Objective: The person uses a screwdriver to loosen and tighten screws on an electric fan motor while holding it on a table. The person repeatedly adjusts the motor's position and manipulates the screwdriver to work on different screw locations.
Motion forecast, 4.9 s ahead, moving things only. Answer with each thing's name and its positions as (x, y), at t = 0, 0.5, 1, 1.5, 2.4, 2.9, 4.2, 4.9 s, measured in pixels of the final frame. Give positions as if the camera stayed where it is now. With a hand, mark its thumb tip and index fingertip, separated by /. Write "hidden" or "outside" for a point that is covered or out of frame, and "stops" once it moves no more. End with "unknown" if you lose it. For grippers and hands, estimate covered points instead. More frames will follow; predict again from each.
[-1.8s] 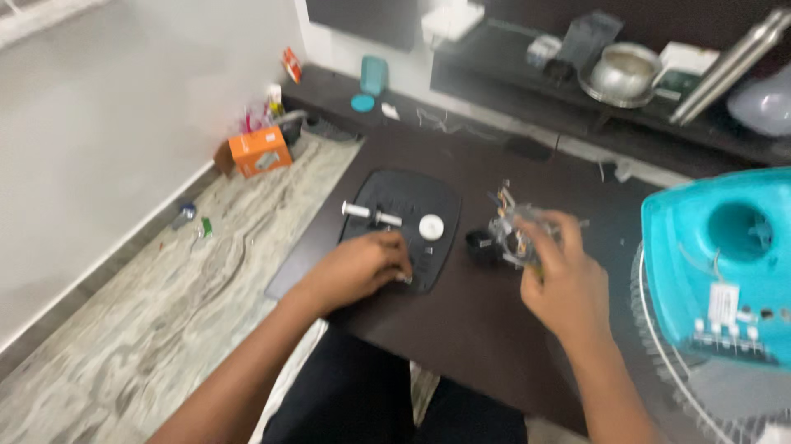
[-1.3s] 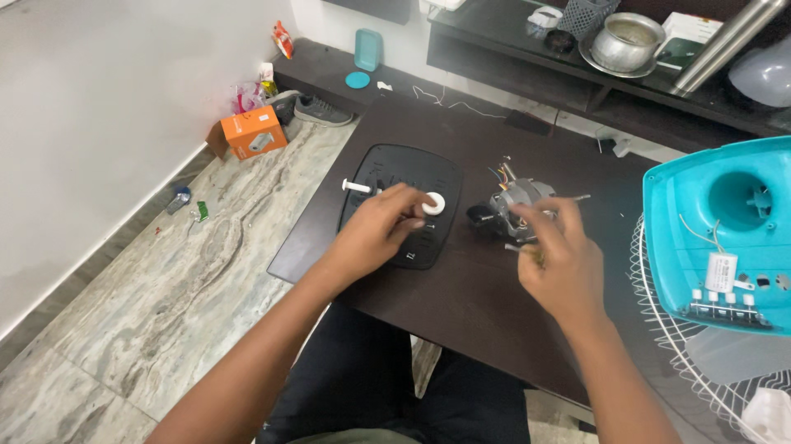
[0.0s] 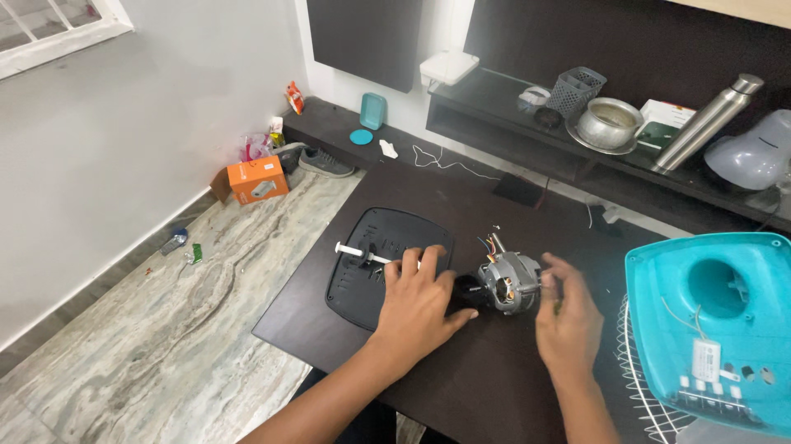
grey electric fan motor: (507, 284) (509, 283) (521, 289) (525, 292) (535, 303) (534, 303) (532, 308) (529, 292)
yellow-handled screwdriver: hidden (558, 290) (583, 291) (595, 299) (576, 296) (590, 296) (597, 305) (578, 274)
left hand: (472, 316)/(448, 281) (457, 300)/(467, 269) (484, 309)/(484, 273) (493, 330)/(502, 305) (523, 355)/(540, 273) (523, 361)/(560, 280) (499, 268)/(540, 295) (509, 305)/(503, 289)
right hand: (547, 272)/(551, 268) (547, 276)/(539, 288) (560, 278)/(549, 288) (585, 276)/(576, 276) (566, 281)/(554, 283) (579, 279)/(571, 278) (585, 287)/(581, 290) (567, 246)/(559, 253)

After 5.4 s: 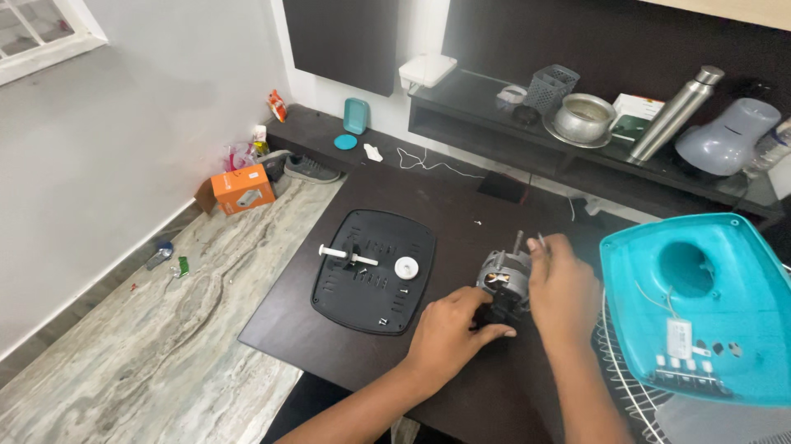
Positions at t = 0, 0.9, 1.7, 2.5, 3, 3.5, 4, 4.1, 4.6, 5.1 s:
grey electric fan motor: (506, 282) (508, 281) (491, 278) (486, 274) (493, 283) (493, 286) (493, 291) stops
yellow-handled screwdriver: (543, 245) (561, 279) (572, 316) hidden hidden hidden hidden hidden hidden hidden
left hand: (513, 335)/(485, 305) (519, 335)/(515, 256) (517, 309)/(498, 249) (505, 297)/(487, 244) (505, 335)/(502, 246) (510, 320)/(500, 249) (510, 326)/(484, 253) (511, 329)/(486, 259) (513, 336)/(495, 270) (512, 335)/(490, 270)
right hand: (534, 241)/(544, 247) (540, 258)/(540, 257) (554, 302)/(543, 291) (489, 320)/(506, 294) (496, 321)/(511, 285) (511, 305)/(527, 272) (512, 327)/(527, 286) stops

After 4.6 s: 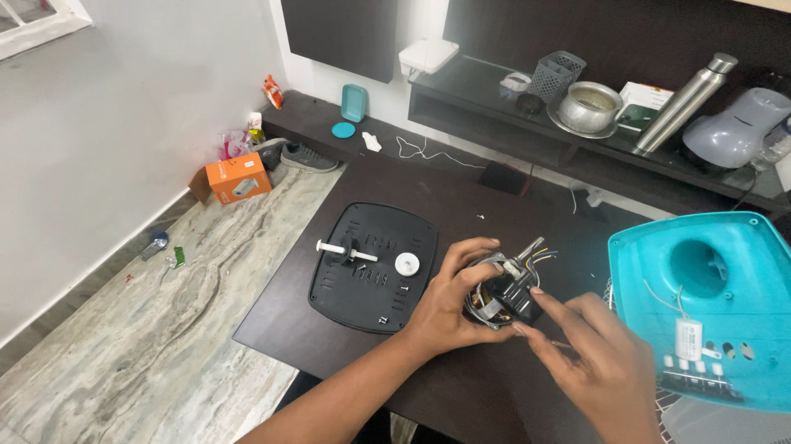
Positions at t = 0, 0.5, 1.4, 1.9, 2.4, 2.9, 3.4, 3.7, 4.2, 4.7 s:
grey electric fan motor: (502, 294) (501, 294) (502, 294) (502, 295) (508, 300) (517, 312) (520, 318) stops
yellow-handled screwdriver: hidden hidden hidden hidden hidden (615, 318) (622, 318) (606, 325) (601, 324) (598, 323)
left hand: (518, 336)/(501, 268) (517, 335)/(496, 269) (516, 338)/(501, 278) (518, 337)/(508, 280) (516, 340)/(516, 297) (515, 345)/(528, 320) (501, 354)/(534, 329) (510, 350)/(539, 328) (514, 349)/(536, 335) (513, 345)/(536, 334)
right hand: (522, 333)/(538, 292) (521, 332)/(536, 291) (521, 332)/(539, 292) (523, 335)/(543, 292) (602, 318)/(587, 281) (560, 302)/(557, 287) (560, 318)/(557, 303) (552, 327)/(546, 306) (546, 327)/(546, 321) (549, 326)/(547, 321)

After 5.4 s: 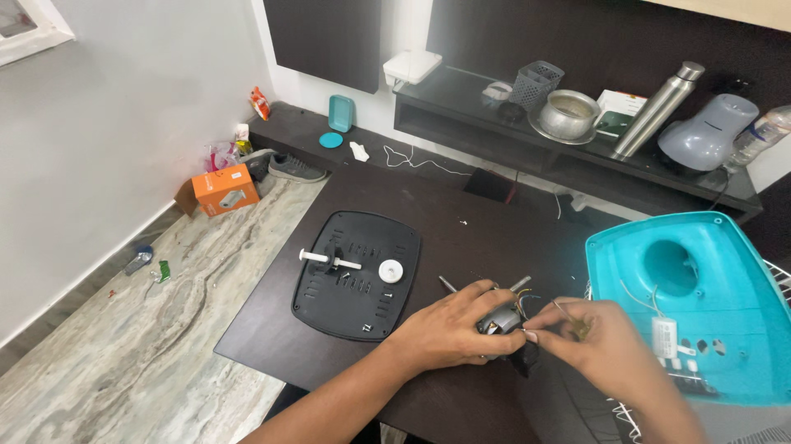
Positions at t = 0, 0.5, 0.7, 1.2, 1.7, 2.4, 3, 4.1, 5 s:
yellow-handled screwdriver: (575, 324) (575, 320) (575, 325) (569, 326) (579, 322) (589, 363) (577, 362) stops
right hand: (528, 335)/(531, 330) (526, 328)/(534, 325) (528, 329)/(543, 332) (533, 331)/(536, 329) (554, 334)/(546, 300) (572, 370)/(569, 339) (559, 368)/(557, 342) (559, 364)/(556, 347) (560, 364)/(568, 350)

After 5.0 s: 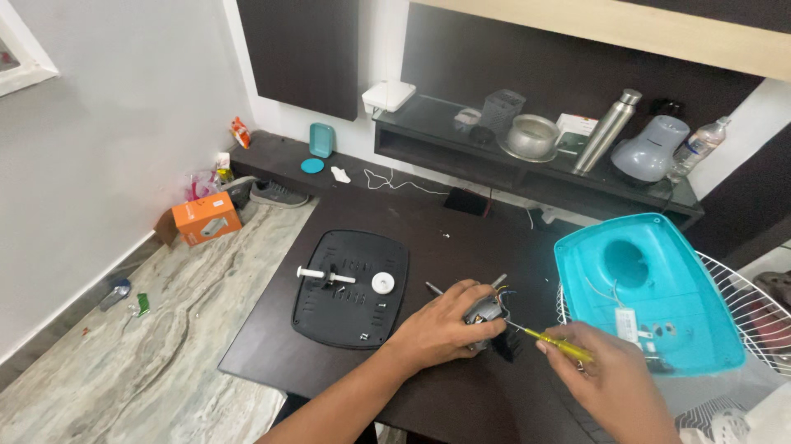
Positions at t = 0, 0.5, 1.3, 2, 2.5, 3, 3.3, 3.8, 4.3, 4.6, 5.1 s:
yellow-handled screwdriver: (555, 344) (556, 340) (555, 338) (541, 342) (549, 347) (547, 350) (538, 342) (535, 345) (542, 352) (535, 346) (535, 347)
left hand: (479, 353)/(502, 326) (479, 351)/(502, 326) (480, 352)/(504, 330) (478, 351)/(504, 303) (481, 345)/(502, 302) (476, 351)/(502, 305) stops
right hand: (542, 349)/(548, 336) (549, 349)/(554, 329) (551, 342)/(565, 341) (533, 357)/(538, 332) (542, 369)/(551, 342) (544, 369)/(557, 350) (540, 353)/(551, 345) (540, 353)/(551, 360) (534, 364)/(543, 341) stops

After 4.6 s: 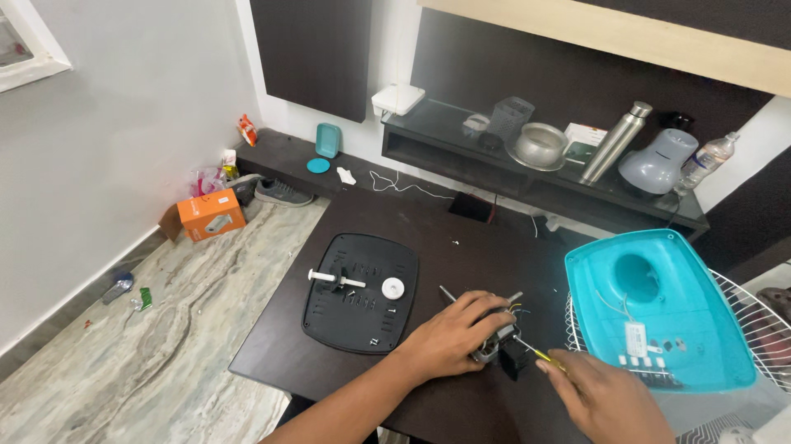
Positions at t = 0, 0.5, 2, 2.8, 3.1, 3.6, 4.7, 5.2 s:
yellow-handled screwdriver: (544, 356) (543, 358) (558, 369) (544, 358) stops
right hand: (544, 371)/(552, 352) (543, 369)/(549, 355) (549, 386)/(558, 358) (549, 378)/(558, 360) (555, 385)/(557, 363) stops

